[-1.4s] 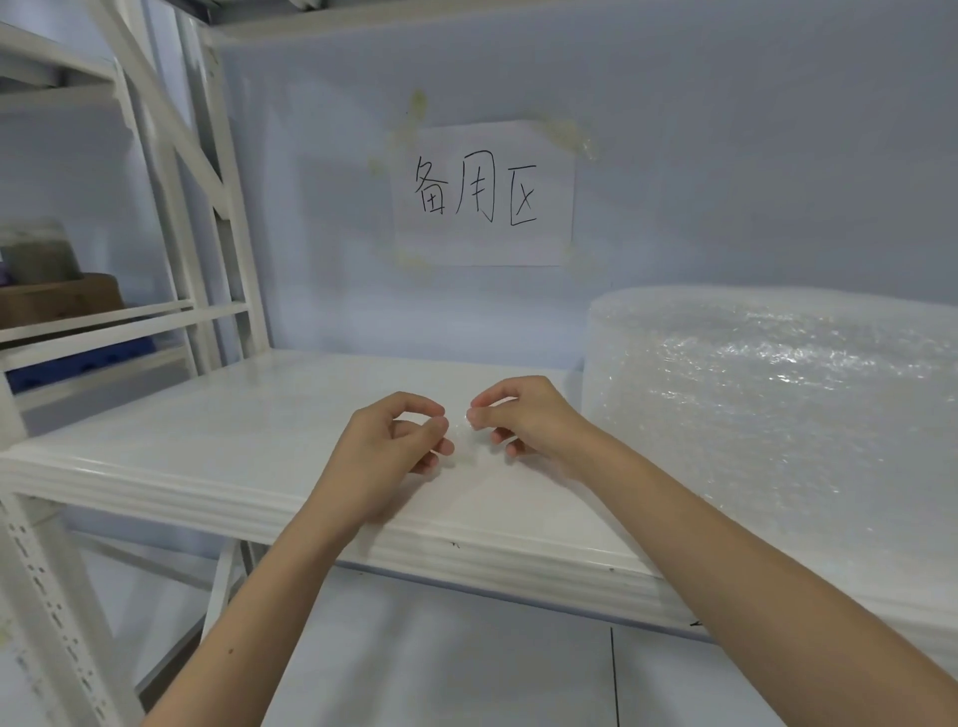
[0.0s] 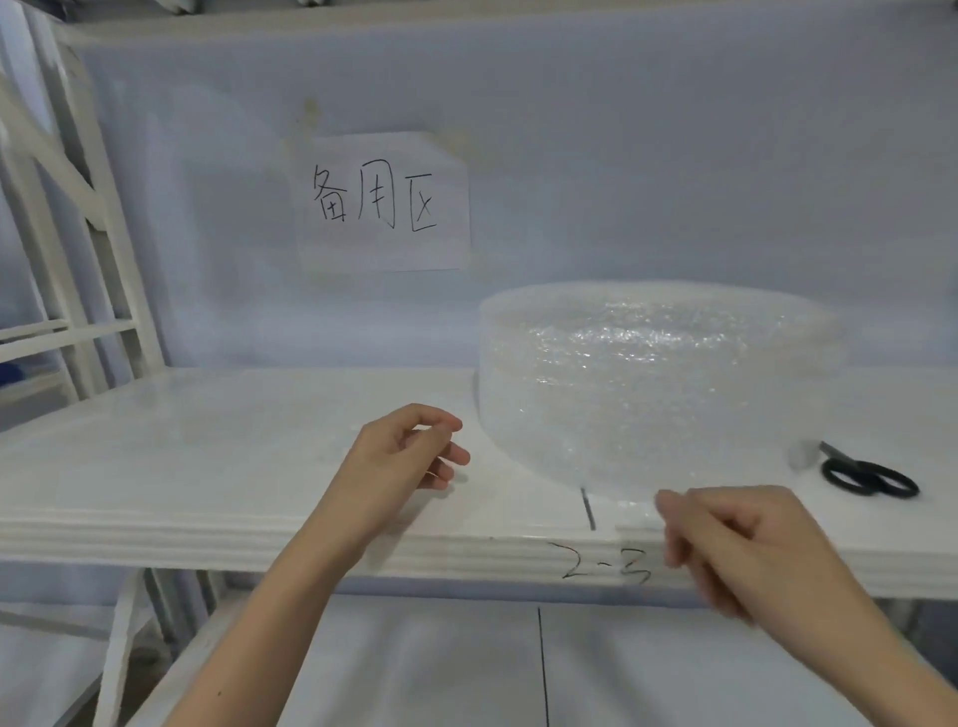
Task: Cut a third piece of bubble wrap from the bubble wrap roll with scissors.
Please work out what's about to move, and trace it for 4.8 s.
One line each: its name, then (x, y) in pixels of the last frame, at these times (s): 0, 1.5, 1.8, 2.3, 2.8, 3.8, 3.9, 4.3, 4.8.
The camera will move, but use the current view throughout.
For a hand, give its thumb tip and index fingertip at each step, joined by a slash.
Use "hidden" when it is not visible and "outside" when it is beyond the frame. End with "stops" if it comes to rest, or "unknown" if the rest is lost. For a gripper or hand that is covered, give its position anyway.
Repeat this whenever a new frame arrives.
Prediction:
black-handled scissors: (859, 472) outside (952, 718) (846, 694) (824, 644) (824, 601) (834, 604) (835, 606) (844, 582)
left hand: (441, 427)/(463, 430) (671, 522)/(670, 511) (660, 521)/(668, 532) (666, 521)/(669, 532) (681, 525)/(687, 538) (704, 554)/(706, 558) (690, 545)/(694, 545) (668, 456)/(680, 496) (700, 497)/(709, 522)
right hand: (644, 495)/(675, 571) outside (820, 683)/outside (767, 664)/outside (735, 622)/(752, 693) (722, 579)/(726, 648) (731, 585)/(740, 652) (727, 589)/(747, 663) (730, 561)/(756, 639)

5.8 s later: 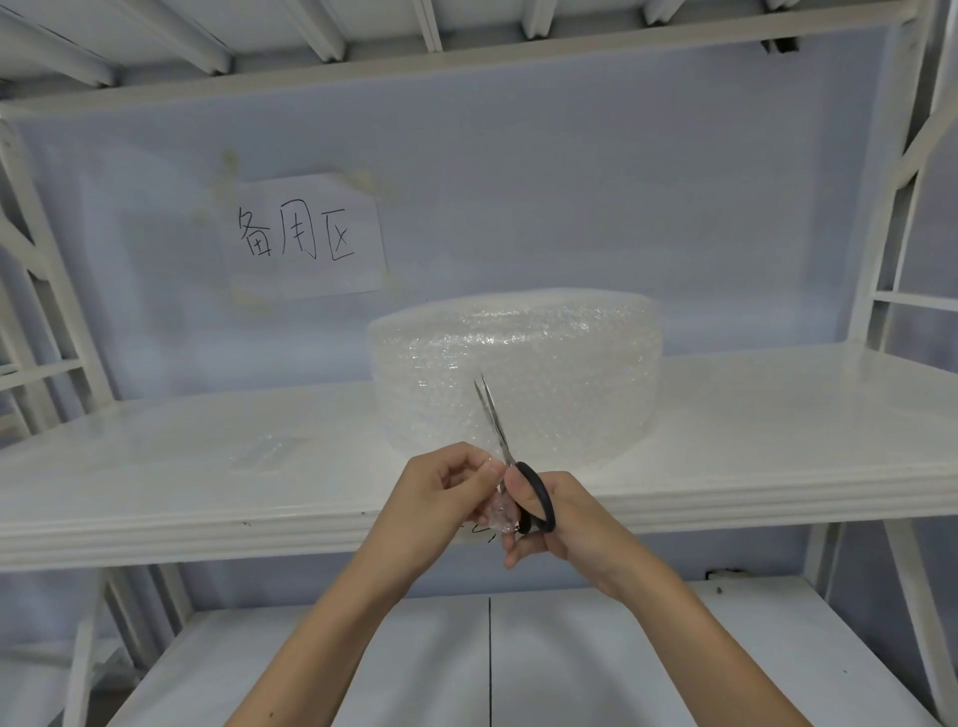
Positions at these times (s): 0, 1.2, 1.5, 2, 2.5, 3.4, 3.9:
black-handled scissors: (512, 466) (515, 474) (523, 489) (513, 488) (503, 461) (552, 342) (686, 391)
small cut strip of bubble wrap: (498, 502) (498, 477) (501, 474) (494, 478) (490, 484) (464, 527) (441, 487)
left hand: (501, 464)/(506, 486) (481, 421)/(488, 431) (483, 420)/(493, 429) (482, 428)/(488, 438) (479, 433)/(485, 442) (459, 473)/(465, 488) (430, 436)/(451, 451)
right hand: (496, 470)/(498, 526) (495, 484)/(514, 536) (499, 502)/(522, 554) (493, 499)/(508, 547) (480, 466)/(497, 524) (531, 337)/(506, 402) (649, 394)/(682, 444)

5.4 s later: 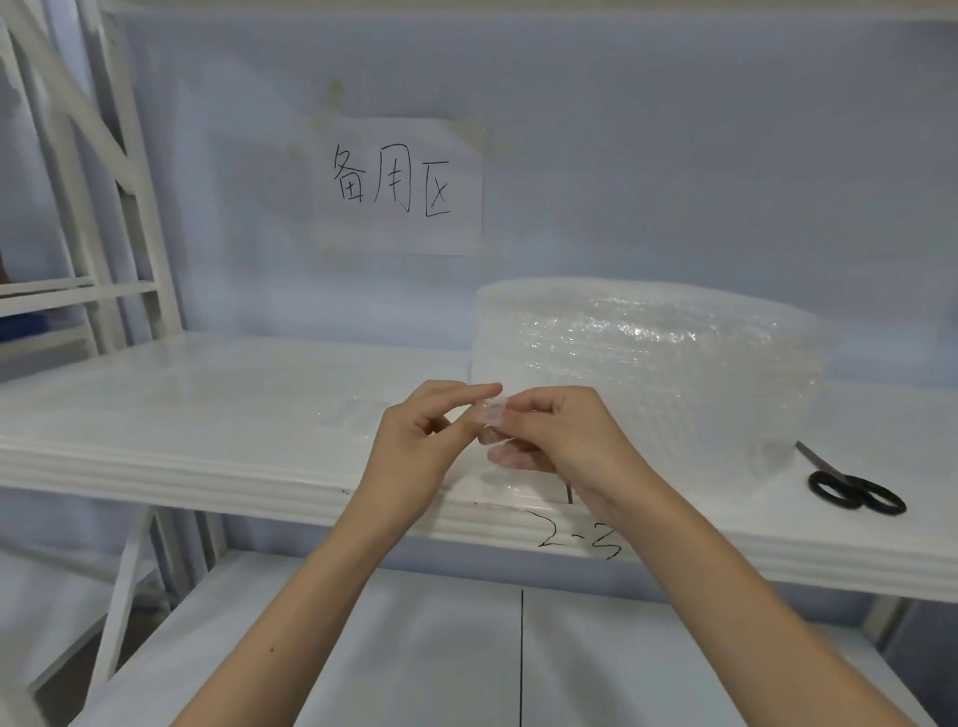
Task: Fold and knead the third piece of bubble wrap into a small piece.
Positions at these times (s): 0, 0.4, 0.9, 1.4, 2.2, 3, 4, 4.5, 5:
small cut strip of bubble wrap: (493, 424) (482, 434) (474, 411) (445, 395) (436, 377) (431, 374) (426, 375) (400, 362) (393, 408)
left hand: (485, 405)/(501, 385) (466, 405)/(495, 378) (459, 388)/(469, 387) (448, 410)/(450, 422) (434, 391)/(409, 372) (434, 397)/(425, 404) (420, 398)/(410, 400) (386, 381)/(374, 373) (301, 357)/(315, 348)
right hand: (490, 414)/(485, 421) (488, 393)/(470, 397) (473, 384)/(469, 374) (446, 362)/(446, 355) (435, 357)/(439, 347) (434, 354)/(441, 338) (430, 361)/(432, 345) (410, 340)/(412, 329) (398, 384)/(399, 376)

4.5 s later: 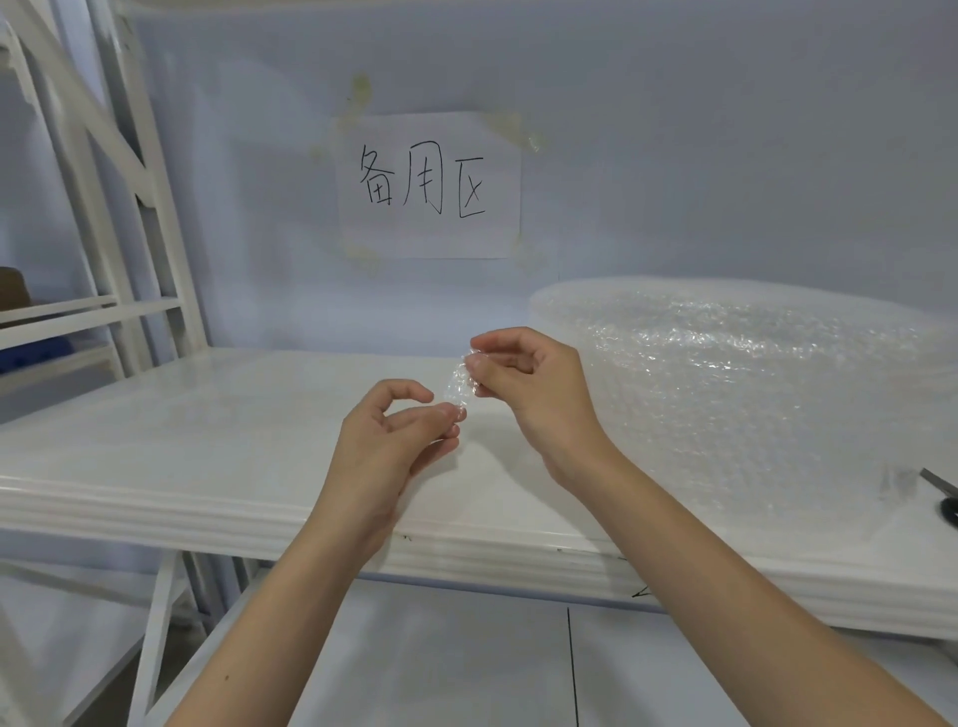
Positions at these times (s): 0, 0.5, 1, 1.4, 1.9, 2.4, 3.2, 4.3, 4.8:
small cut strip of bubble wrap: (461, 387) (447, 434) (448, 445) (437, 439) stops
left hand: (447, 409)/(432, 400) (345, 382)/(360, 370) (336, 387)/(354, 375) (361, 406)/(383, 394) (373, 417)/(399, 390) (382, 429)/(403, 401) (416, 437)/(397, 439) (413, 444)/(433, 428) (411, 439)/(429, 422)
right hand: (472, 361)/(472, 348) (451, 406)/(451, 398) (452, 423)/(462, 422) (440, 432)/(443, 425) (437, 443)/(448, 445) (438, 446)/(442, 449) (455, 435)/(450, 467) (451, 446)/(452, 469) (450, 445)/(479, 462)

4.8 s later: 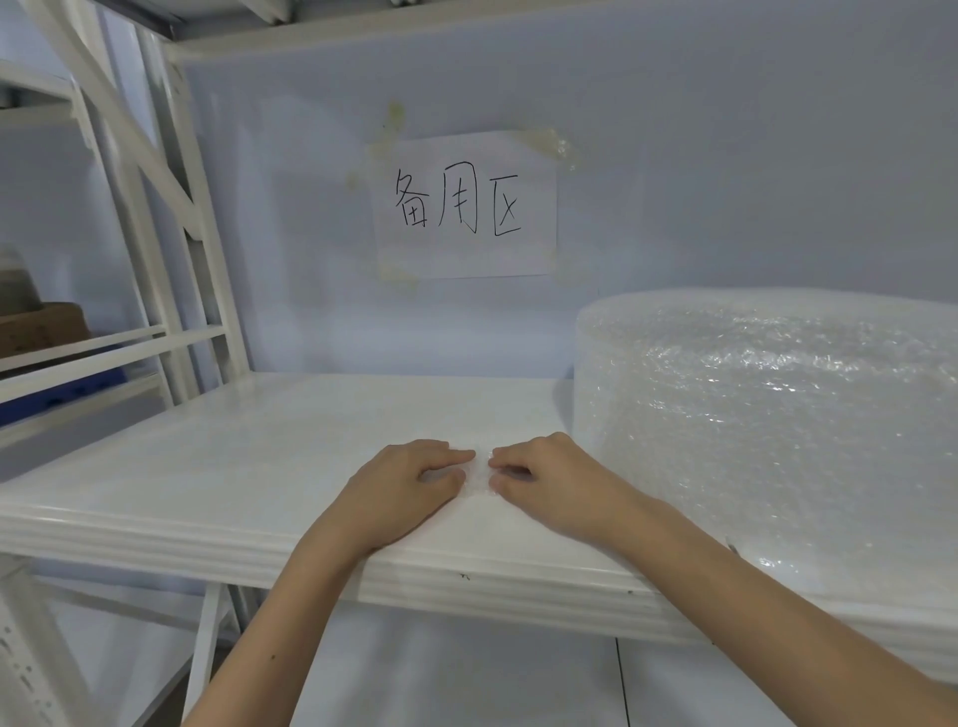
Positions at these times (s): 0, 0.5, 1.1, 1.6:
left hand: (459, 468)/(476, 448) (458, 460)/(477, 446) (454, 456)/(473, 440) (448, 450)/(462, 428)
right hand: (500, 474)/(531, 492) (489, 473)/(485, 467) stops

